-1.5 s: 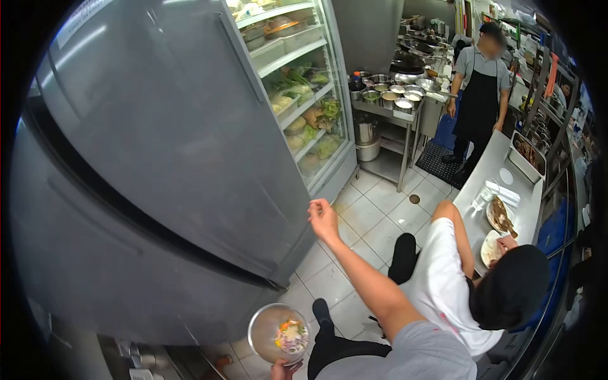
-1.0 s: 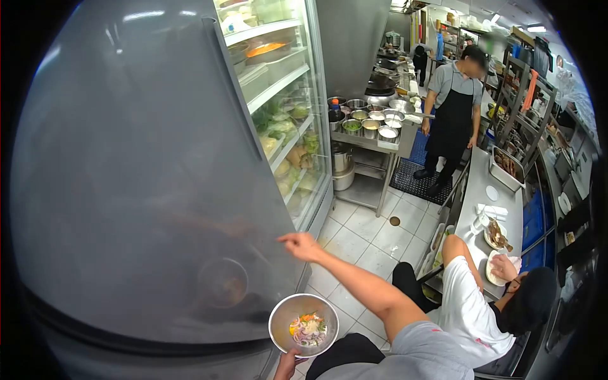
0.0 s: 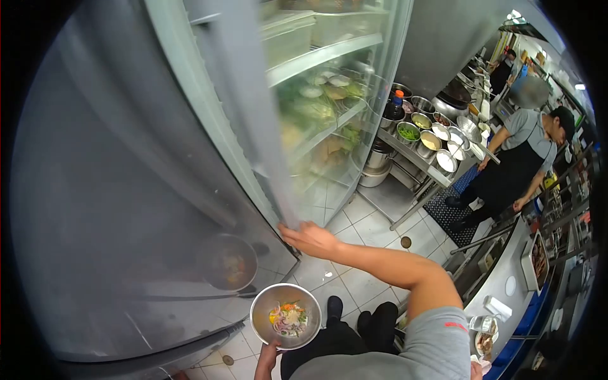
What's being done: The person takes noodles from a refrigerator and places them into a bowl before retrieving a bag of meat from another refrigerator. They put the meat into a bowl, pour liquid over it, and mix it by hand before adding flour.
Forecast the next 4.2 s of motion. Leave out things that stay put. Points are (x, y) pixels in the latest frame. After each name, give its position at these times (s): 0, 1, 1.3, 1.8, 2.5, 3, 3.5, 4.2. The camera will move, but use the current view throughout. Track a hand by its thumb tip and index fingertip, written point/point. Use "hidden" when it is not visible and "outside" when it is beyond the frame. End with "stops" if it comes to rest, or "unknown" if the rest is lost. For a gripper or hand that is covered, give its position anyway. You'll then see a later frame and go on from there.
steel mixing bowl with chopped vegetables: (285, 316) (310, 292) (310, 291) (305, 281) (305, 272) (312, 260) (317, 248) (346, 220)
glass refrigerator door: (318, 119) (406, 172) stops
handful of yellow noodles: hidden hidden hidden hidden hidden hidden (313, 185) (345, 214)
left hand: (279, 343)/(278, 335) (296, 305)/(294, 303) (296, 302)/(293, 301) (296, 293)/(291, 293) (302, 283)/(299, 282) (308, 272)/(306, 272) (312, 262)/(311, 261) (336, 239)/(337, 237)
right hand: (298, 239)/(286, 232) (368, 274)/(375, 272) (293, 192)/(292, 186) unknown

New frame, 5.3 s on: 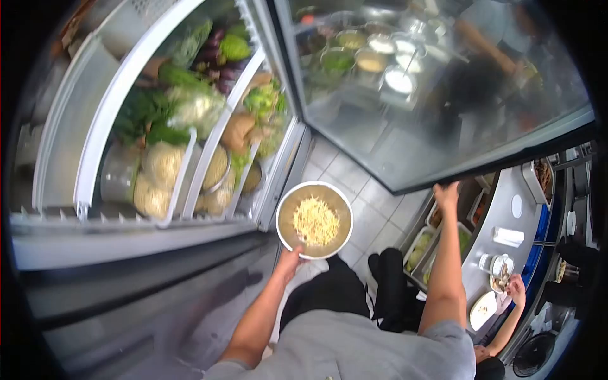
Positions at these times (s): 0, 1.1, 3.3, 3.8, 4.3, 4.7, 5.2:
steel mixing bowl with chopped vegetables: (314, 219) (307, 325) outside hidden hidden hidden hidden
glass refrigerator door: (418, 85) (240, 203) stops
handful of yellow noodles: (315, 221) (304, 327) outside hidden hidden hidden hidden
solid grey freezer door: (152, 318) (152, 318) outside outside outside outside outside
left hand: (304, 250)/(304, 240) (282, 332)/(280, 319) (343, 379)/(340, 376) unknown
right hand: (438, 185)/(454, 175) (327, 336)/(327, 326) outside unknown

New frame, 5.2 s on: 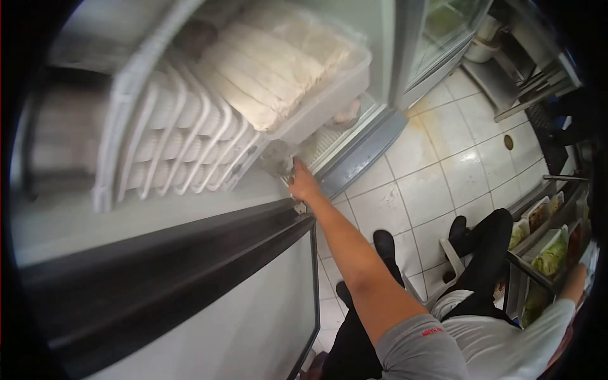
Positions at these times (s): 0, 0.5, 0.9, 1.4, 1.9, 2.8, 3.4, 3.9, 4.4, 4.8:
steel bowl of minced meat: hidden hidden hidden (264, 160) (359, 205) hidden hidden hidden hidden hidden
clear plastic bag of meat portions: (277, 158) (277, 158) (277, 158) hidden hidden (295, 142) (288, 140) (297, 156) (358, 228) (364, 290)
left hand: (320, 374)/(317, 365) (323, 223)/(316, 218) (288, 183)/(284, 180) (306, 229)/(304, 223) (310, 245)/(312, 237) (292, 136)/(262, 140) (292, 157)/(275, 158) (308, 169)/(298, 170) (349, 240)/(345, 249) (359, 307)/(351, 308)
right hand: (292, 174)/(296, 158) (291, 154)/(293, 137) (298, 156)/(293, 139) (280, 152)/(280, 148) (408, 219)/(401, 213) (373, 124)/(372, 127) (308, 161)/(306, 145) (316, 144)/(306, 145) (375, 225)/(376, 217) (376, 295)/(374, 287)

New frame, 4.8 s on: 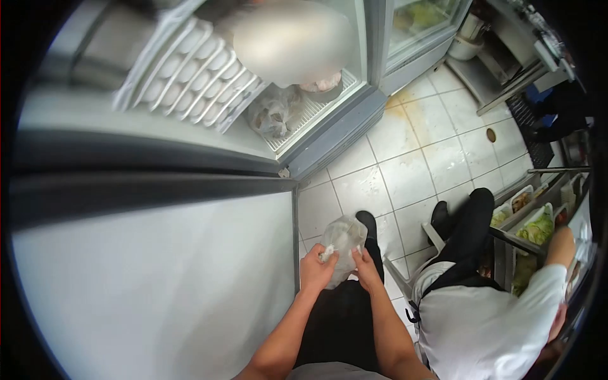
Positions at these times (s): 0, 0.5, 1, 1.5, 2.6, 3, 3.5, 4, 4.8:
clear plastic bag of meat portions: (342, 245) (354, 336) outside outside outside outside outside outside outside
left hand: (336, 253)/(328, 255) (346, 349)/(345, 338) outside outside outside outside outside outside outside
right hand: (355, 249)/(353, 246) (347, 346)/(346, 340) outside outside outside outside outside outside outside

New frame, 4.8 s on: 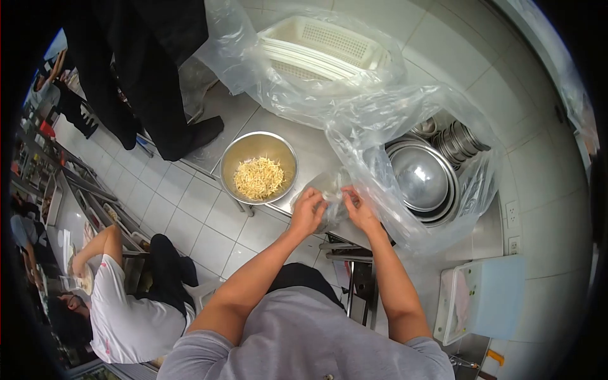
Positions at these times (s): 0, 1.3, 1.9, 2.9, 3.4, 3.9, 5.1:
clear plastic bag of meat portions: (329, 195) (332, 202) (344, 196) (344, 190) (316, 201) (314, 193) (334, 195)
left hand: (325, 204)/(327, 199) (326, 194)/(331, 186) (327, 180)/(330, 177) (321, 176)/(324, 167) (289, 194)/(290, 180) (285, 193)/(301, 154) (285, 195)/(300, 163)
right hand: (343, 200)/(342, 191) (347, 192)/(342, 184) (366, 185)/(363, 174) (339, 206)/(338, 199) (334, 219)/(328, 194) (310, 206)/(306, 195) (302, 209)/(297, 195)

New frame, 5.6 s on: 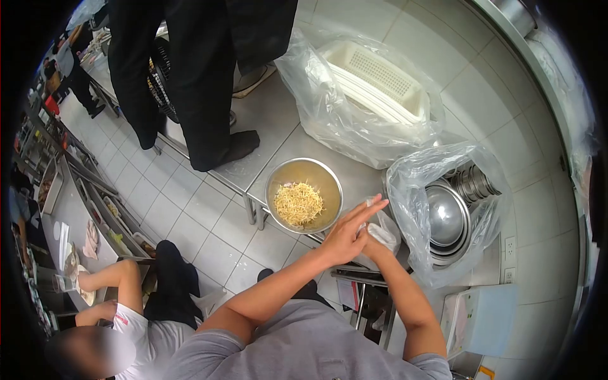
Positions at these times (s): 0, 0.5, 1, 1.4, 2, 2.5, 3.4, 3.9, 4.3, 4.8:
clear plastic bag of meat portions: (382, 233) (376, 233) (352, 236) (345, 247) (360, 256) (274, 347) outside hidden hidden hidden
small wrapped meat packet: hidden hidden (357, 242) (352, 190) (351, 198) (351, 198) hidden hidden hidden hidden
left hand: (361, 231)/(385, 202) (343, 235)/(364, 206) (320, 238)/(332, 208) (334, 274)/(327, 251) (350, 272)/(348, 268) (311, 343)/(305, 339) outside unknown
right hand: (350, 240)/(350, 224) (343, 230)/(341, 213) (350, 249)/(347, 230) (355, 185)/(362, 185) (375, 267)/(375, 249) (309, 319)/(296, 308) outside unknown

